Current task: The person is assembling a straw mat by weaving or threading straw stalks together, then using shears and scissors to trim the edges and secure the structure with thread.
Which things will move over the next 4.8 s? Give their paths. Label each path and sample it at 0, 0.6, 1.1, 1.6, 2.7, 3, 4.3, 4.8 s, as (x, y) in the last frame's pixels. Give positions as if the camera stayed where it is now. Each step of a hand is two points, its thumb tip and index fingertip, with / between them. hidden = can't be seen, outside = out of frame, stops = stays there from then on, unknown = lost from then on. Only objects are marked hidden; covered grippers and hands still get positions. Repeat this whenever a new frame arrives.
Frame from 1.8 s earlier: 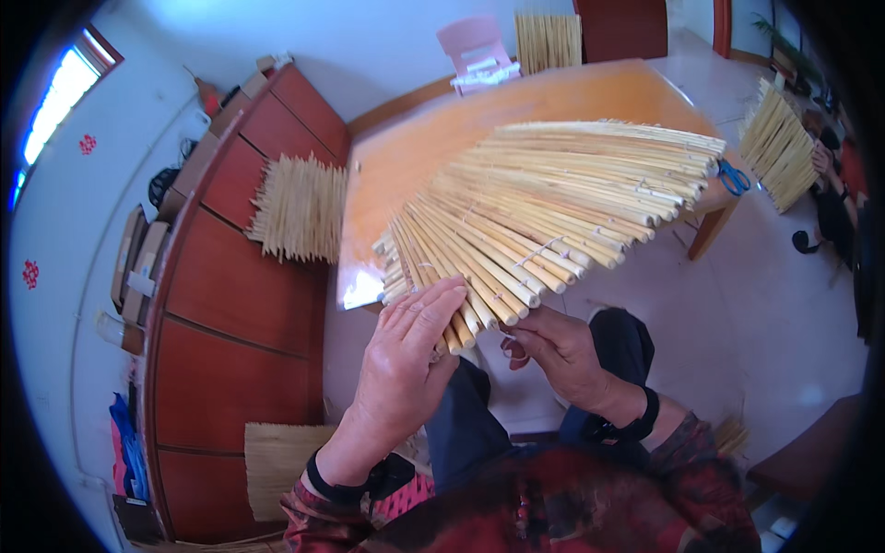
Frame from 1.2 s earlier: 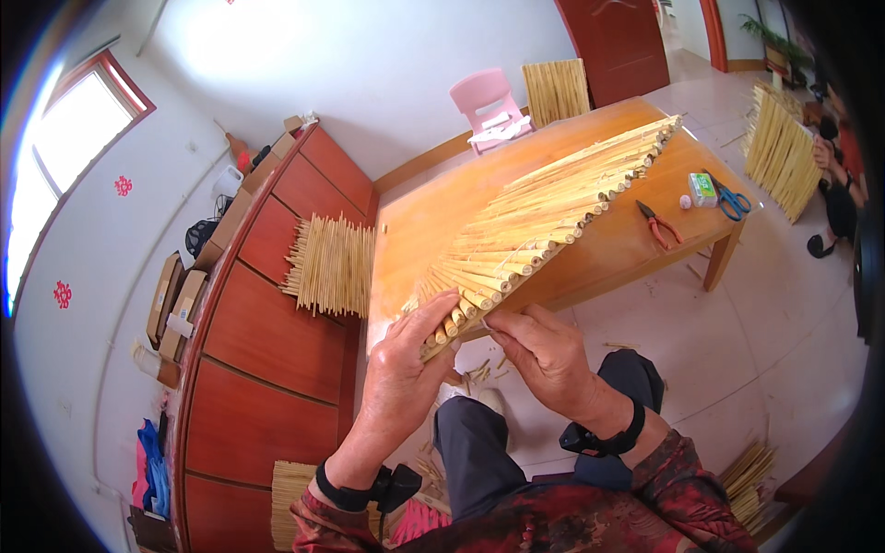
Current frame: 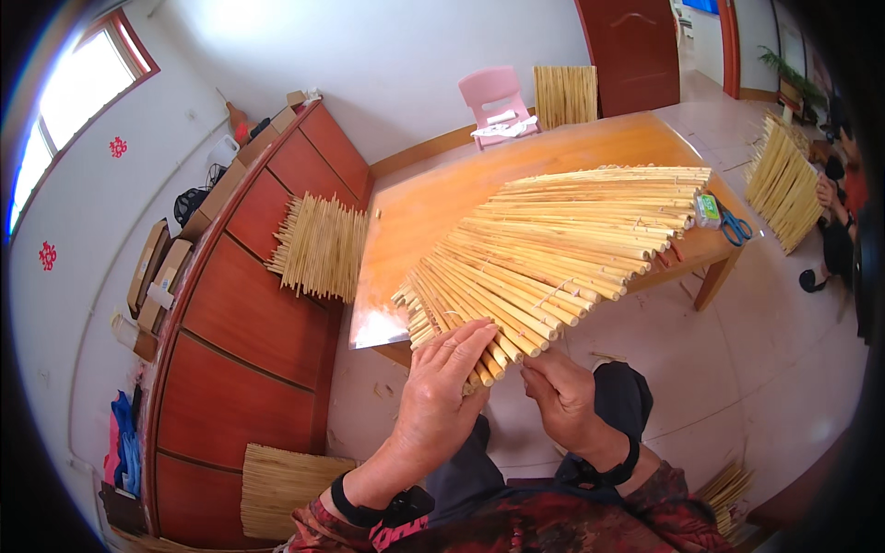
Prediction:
left hand: (481, 386)/(490, 329) (475, 388)/(491, 334) (479, 391)/(491, 337) (475, 391)/(492, 334) (477, 399)/(484, 348) stops
right hand: (528, 373)/(523, 363) (522, 373)/(520, 358) (533, 382)/(522, 369) (532, 371)/(523, 356) (530, 380)/(515, 360) (529, 385)/(514, 368) (515, 377)/(508, 374) (507, 368)/(508, 378)

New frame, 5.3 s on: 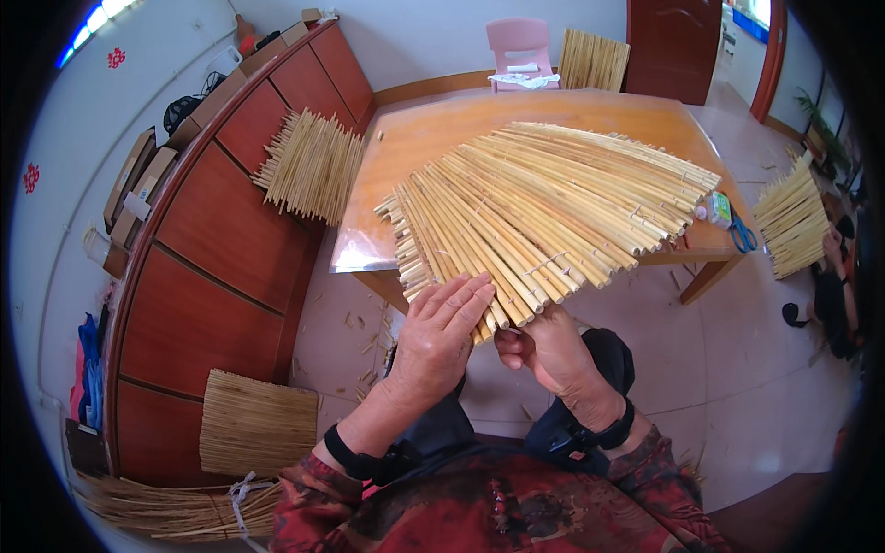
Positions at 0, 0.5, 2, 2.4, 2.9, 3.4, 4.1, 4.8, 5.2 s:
straw mat with uneven edges: (528, 207) (506, 192) (477, 218) stops
red-handled pliers: (683, 239) (683, 239) (617, 304) (495, 359) (493, 346) (490, 338) (498, 332) stops
left hand: (465, 326)/(488, 287) (464, 302)/(475, 275) (524, 397)/(533, 383) (537, 384)/(549, 382) (532, 373)/(543, 374) (531, 364)/(545, 366) (534, 365)/(549, 363) (496, 321)/(506, 313) (495, 321)/(509, 314)
right hand: (507, 301)/(503, 307) (538, 273)/(528, 270) (635, 311)/(625, 300) (553, 368)/(549, 354) (551, 357)/(548, 342) (536, 361)/(541, 336) (537, 364)/(542, 327) (541, 353)/(544, 331) (537, 350)/(542, 331)

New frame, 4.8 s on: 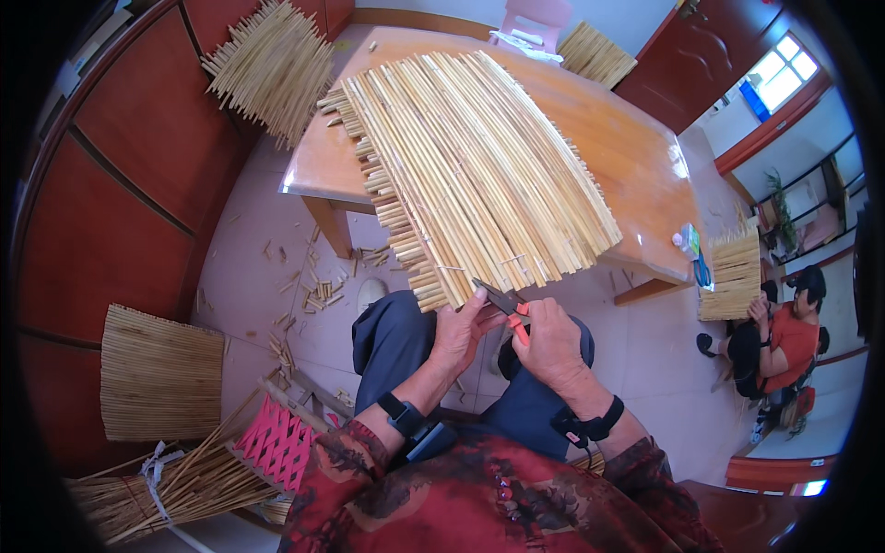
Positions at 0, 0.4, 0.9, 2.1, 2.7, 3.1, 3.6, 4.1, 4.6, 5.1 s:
red-handled pliers: (510, 310) (512, 309) (540, 283) (639, 236) (646, 239) stops
long needle with thread: hidden hidden hidden hidden hidden (492, 307) (507, 301) (523, 295) (539, 289) (549, 236)
left hand: (481, 292)/(487, 284) (479, 292)/(488, 285) (483, 304)/(486, 294) (466, 305)/(471, 292) (463, 313)/(466, 298) (477, 303)/(476, 288) (474, 307)/(475, 294) (467, 304)/(469, 290) (454, 310)/(461, 299) (459, 309)/(470, 300)
right hand: (519, 335)/(532, 313) (521, 332)/(532, 313) (542, 313)/(554, 295) (630, 245)/(640, 250) (489, 287)/(486, 274) (500, 318)/(507, 313) (468, 313)/(472, 311) (460, 309)/(470, 310) (541, 296)/(544, 290) (537, 241)/(536, 239)

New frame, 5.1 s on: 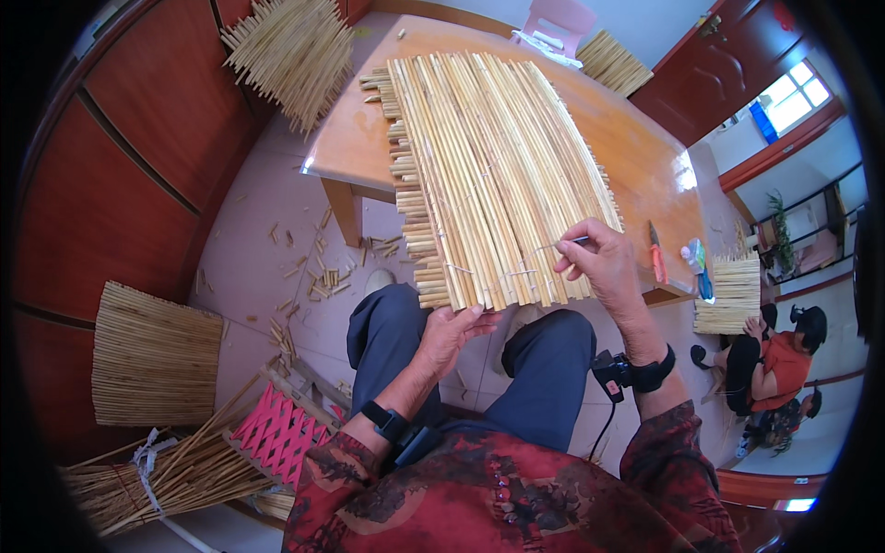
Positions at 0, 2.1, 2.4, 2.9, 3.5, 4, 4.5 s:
right hand: (564, 246)/(562, 244) (512, 301)/(500, 296) (516, 297)/(500, 295) (510, 298)/(501, 292) (496, 299)/(500, 296) (520, 284)/(521, 284) (519, 291)/(523, 289)

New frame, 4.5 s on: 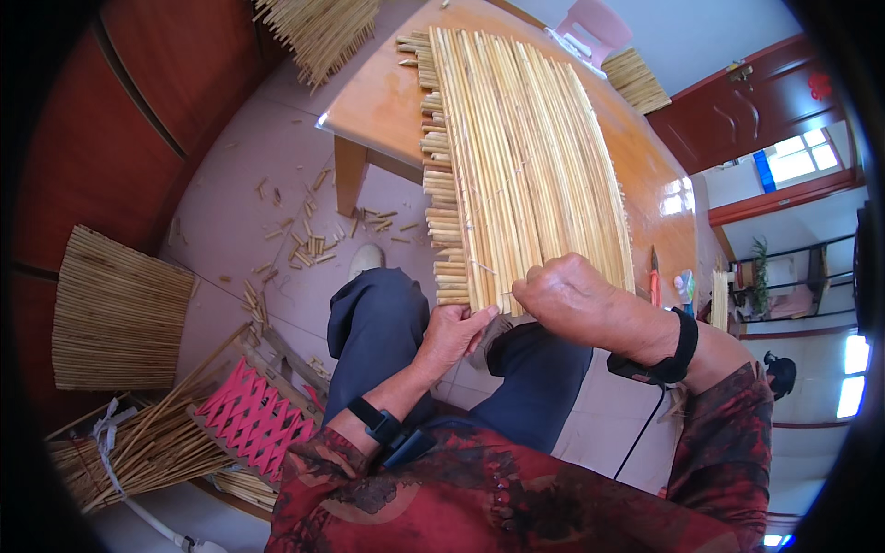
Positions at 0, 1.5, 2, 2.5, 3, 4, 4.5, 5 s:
straw mat with uneven edges: (521, 162) (519, 160) (525, 161) (518, 165) (541, 168) (798, 229) (571, 227) (537, 224)
left hand: (492, 306)/(483, 331) (494, 311)/(495, 315) (491, 310)/(488, 322) (461, 292)/(462, 307) (471, 267)/(470, 260) (751, 326)/(755, 319) (497, 416)/(527, 402) (461, 372)/(463, 359)
right hand: (539, 298)/(543, 297) (525, 302)/(531, 297) (506, 312)/(511, 309) (542, 261)/(533, 247) (550, 249)/(544, 234) (741, 288)/(703, 230) (576, 307)/(560, 291) (545, 320)/(526, 307)

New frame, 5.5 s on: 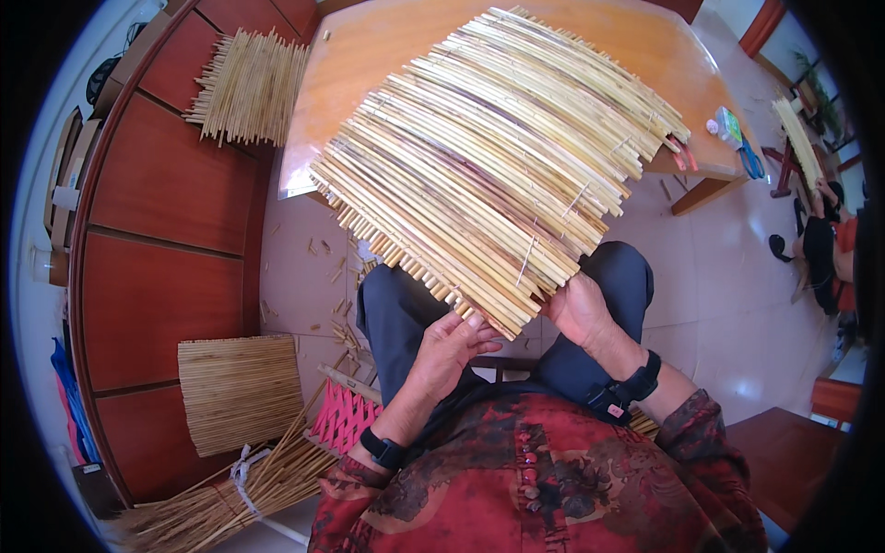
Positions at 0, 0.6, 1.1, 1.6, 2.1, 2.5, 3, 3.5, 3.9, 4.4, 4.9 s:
straw mat with uneven edges: (495, 159) (498, 156) (497, 159) (490, 162) (491, 151) (494, 149) (488, 153) (513, 130) (492, 144) (480, 155) (481, 154)
red-handled pliers: (682, 153) (682, 153) (682, 153) (682, 153) (682, 153) (682, 153) (682, 153) (687, 158) (674, 133) (719, 216) (542, 340)
left hand: (474, 317)/(491, 310) (474, 319)/(483, 305) (474, 320)/(483, 307) (475, 317)/(484, 303) (480, 309)/(492, 296) (476, 304)/(484, 291) (480, 303)/(489, 289) (467, 305)/(473, 291) (442, 300)/(448, 286) (477, 299)/(490, 297) (532, 356)/(544, 349)
right hand: (558, 258)/(533, 256) (550, 261)/(532, 259) (549, 266)/(531, 259) (550, 267)/(533, 256) (545, 314)/(536, 319) (648, 225)/(635, 229) (610, 258)/(601, 258) (697, 158)/(698, 153) (687, 142)/(682, 150) (715, 229)/(705, 218) (570, 337)/(563, 325)

